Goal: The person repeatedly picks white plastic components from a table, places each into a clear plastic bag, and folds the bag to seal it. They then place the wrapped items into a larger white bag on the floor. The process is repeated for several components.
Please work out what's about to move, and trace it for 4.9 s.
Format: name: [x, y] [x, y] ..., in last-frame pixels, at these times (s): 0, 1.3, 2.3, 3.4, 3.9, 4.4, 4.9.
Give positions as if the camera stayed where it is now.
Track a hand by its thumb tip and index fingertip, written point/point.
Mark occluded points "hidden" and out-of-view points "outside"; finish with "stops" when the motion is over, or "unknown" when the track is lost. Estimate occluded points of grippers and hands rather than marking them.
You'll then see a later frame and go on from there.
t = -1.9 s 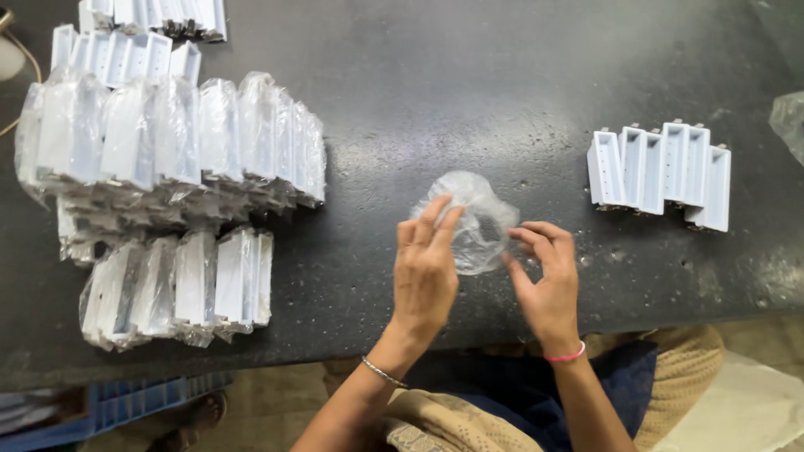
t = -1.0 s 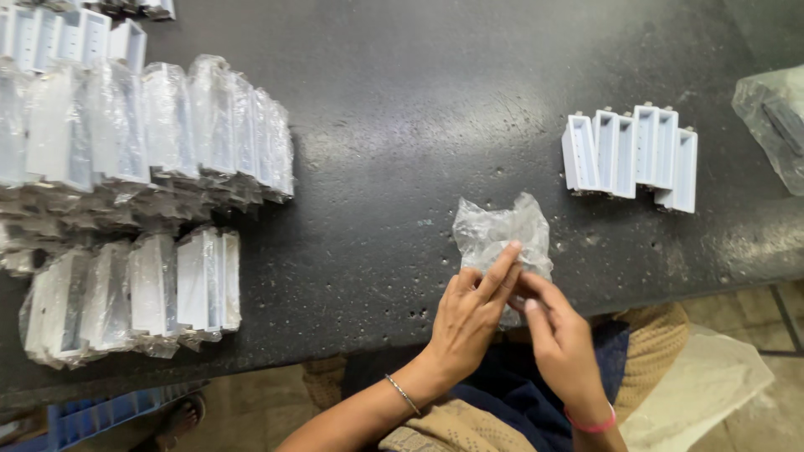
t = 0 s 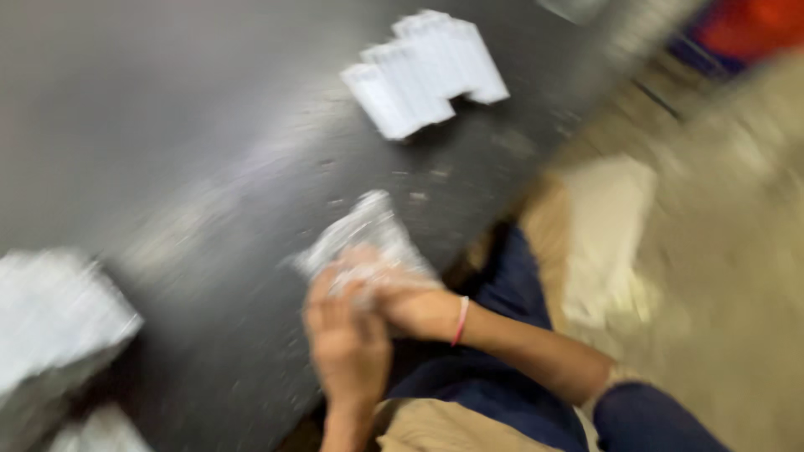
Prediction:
clear plastic bag: hidden hidden hidden hidden [595, 219] [601, 239] hidden
left hand: [369, 310]/[358, 280] [456, 227]/[457, 212] [437, 248]/[438, 231] [412, 253]/[413, 244] [410, 253]/[412, 242] [406, 259]/[407, 246] [399, 255]/[400, 246]
right hand: [366, 311]/[350, 283] [590, 229]/[590, 235] [634, 228]/[632, 222] [546, 205]/[557, 215] [604, 220]/[596, 213] [591, 230]/[596, 218] [519, 213]/[516, 214]

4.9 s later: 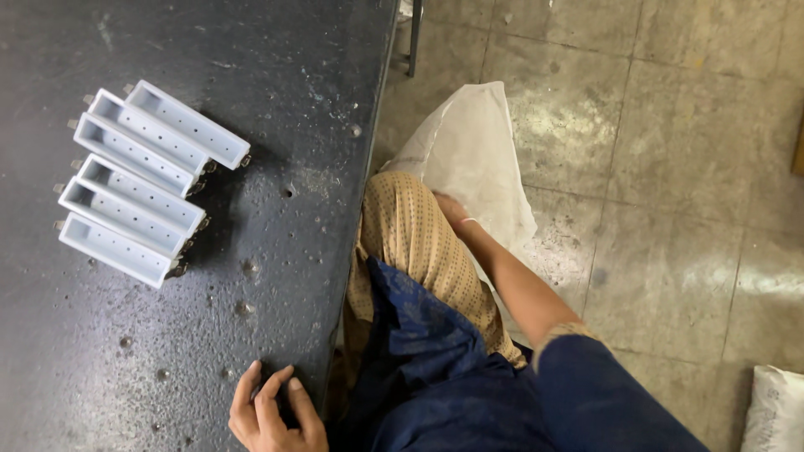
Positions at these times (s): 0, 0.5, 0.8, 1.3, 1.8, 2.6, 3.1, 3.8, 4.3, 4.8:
clear plastic bag: hidden hidden hidden hidden [494, 165] [200, 415] outside outside outside outside
left hand: [294, 381]/[287, 373] [289, 378]/[284, 377] [285, 378]/[281, 379] [281, 379]/[273, 380] [284, 383]/[279, 383] outside/[171, 437] outside outside outside outside
right hand: [416, 197]/[416, 196] [455, 169]/[456, 144] [412, 190]/[414, 189] [426, 154]/[424, 136] [503, 172]/[506, 152] [263, 379]/[257, 373] outside outside/[170, 440] outside outside

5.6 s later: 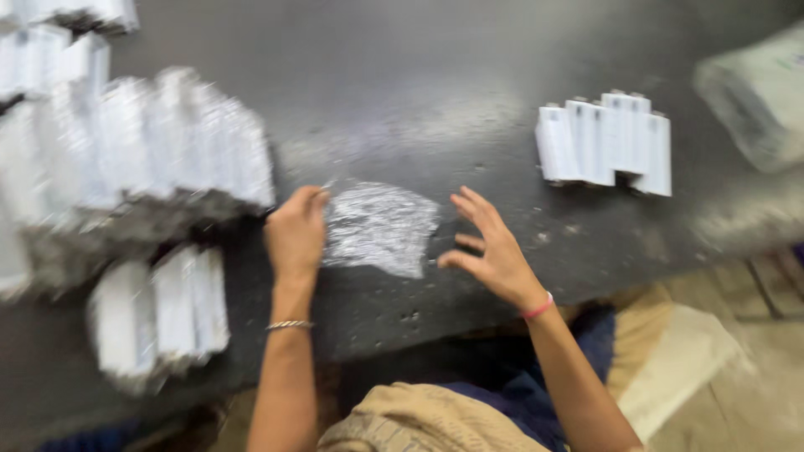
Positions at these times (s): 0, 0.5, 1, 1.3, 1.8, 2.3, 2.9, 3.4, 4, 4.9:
clear plastic bag: [379, 227] [373, 224] [383, 207] [383, 200] [388, 196] [388, 207] [413, 221] [405, 268] [413, 258] [402, 242]
white plastic component: [555, 144] [551, 146] [449, 225] [428, 214] [414, 197] [390, 200] [388, 226] [396, 270] [411, 263] [422, 256]
left hand: [325, 193]/[321, 192] [429, 249]/[388, 205] [424, 245]/[420, 208] [410, 250]/[407, 217] [416, 267]/[420, 250] [445, 276]/[449, 265] [412, 227]/[386, 163] [429, 248]/[424, 225] [421, 238]/[411, 230] [379, 203]/[370, 181]
right hand: [449, 255]/[457, 200] [552, 162]/[561, 166] [470, 236]/[460, 236] [446, 240]/[440, 234] [438, 217]/[429, 212] [406, 223]/[406, 214] [467, 276]/[463, 236] [453, 254]/[444, 237] [447, 237]/[434, 217] [436, 236]/[419, 219]

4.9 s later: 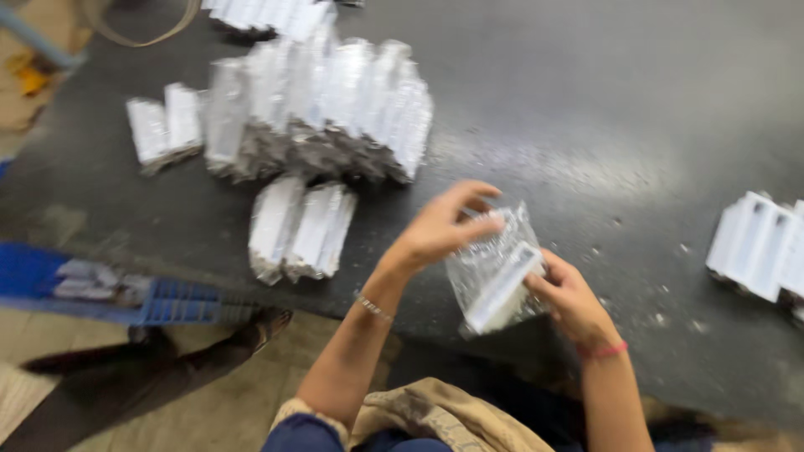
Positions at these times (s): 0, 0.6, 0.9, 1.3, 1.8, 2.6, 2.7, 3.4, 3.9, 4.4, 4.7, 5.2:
clear plastic bag: [492, 267] [535, 254] [526, 280] [521, 300] [533, 298] [519, 270] [527, 279] [526, 274] [531, 271] [523, 269] [529, 274] [527, 280]
white plastic component: [502, 289] [533, 281] [518, 300] [513, 315] [527, 310] [512, 271] [520, 281] [516, 278] [520, 280] [515, 277] [521, 280] [521, 281]
left hand: [491, 223]/[490, 200] [498, 298]/[495, 236] [526, 261]/[521, 250] [538, 275]/[525, 257] [539, 294]/[524, 254] [514, 280]/[505, 236] [514, 284]/[509, 241] [513, 284]/[507, 253] [506, 288]/[525, 259] [499, 283]/[530, 258] [509, 286]/[538, 267] [514, 293]/[537, 268]
right hand: [526, 276]/[514, 254] [558, 274]/[547, 254] [544, 293]/[534, 270] [539, 309]/[525, 275] [541, 311]/[528, 281] [546, 276]/[550, 252] [562, 264]/[558, 249] [537, 286]/[534, 255] [535, 271]/[530, 260] [532, 269]/[526, 258] [567, 246]/[537, 259] [543, 285]/[533, 266]

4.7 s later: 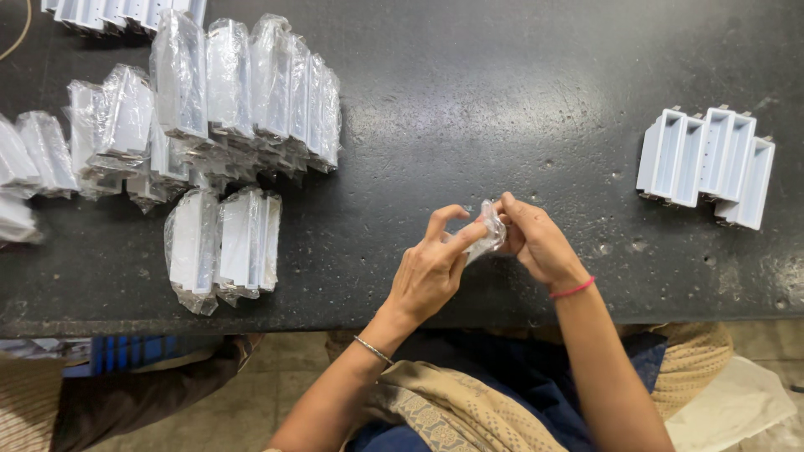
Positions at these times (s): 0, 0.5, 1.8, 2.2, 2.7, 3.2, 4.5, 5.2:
clear plastic bag: [482, 234] [481, 239] [474, 228] [490, 205] [328, 223] [306, 217] [171, 186] [68, 199]
white plastic component: [476, 241] [476, 242] [472, 230] [402, 227] [328, 223] [306, 217] [171, 186] [68, 199]
small stack of wrapped components: [222, 247] [222, 247] [222, 247] [222, 247] [222, 247] [209, 233] [74, 199] outside
large stack of wrapped components: [230, 107] [230, 107] [230, 107] [230, 107] [230, 107] [230, 107] [179, 65] [47, 83]
left hand: [465, 250]/[487, 226] [471, 255]/[486, 227] [477, 242]/[484, 212] [484, 222]/[481, 188] [343, 233]/[330, 184] [316, 236]/[228, 196] [193, 207]/[98, 176] [88, 218]/outside
right hand: [512, 198]/[488, 216] [497, 241]/[484, 224] [502, 216]/[497, 210] [495, 206]/[500, 193] [440, 222]/[434, 193] [334, 261]/[321, 219] [239, 51]/[256, 36] [104, 80]/[161, 56]

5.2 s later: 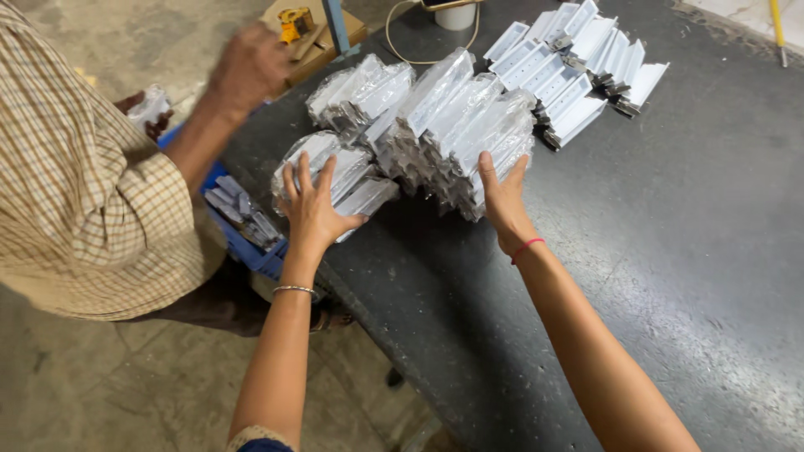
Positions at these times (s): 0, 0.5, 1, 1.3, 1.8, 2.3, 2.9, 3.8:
small stack of wrapped components: [324, 172] [314, 186] hidden hidden hidden hidden hidden hidden
left hand: [363, 222]/[333, 157] [380, 242]/[343, 182] [576, 407]/[589, 351] outside outside outside outside outside
right hand: [484, 156]/[526, 155] [569, 295]/[565, 276] outside outside outside outside outside outside

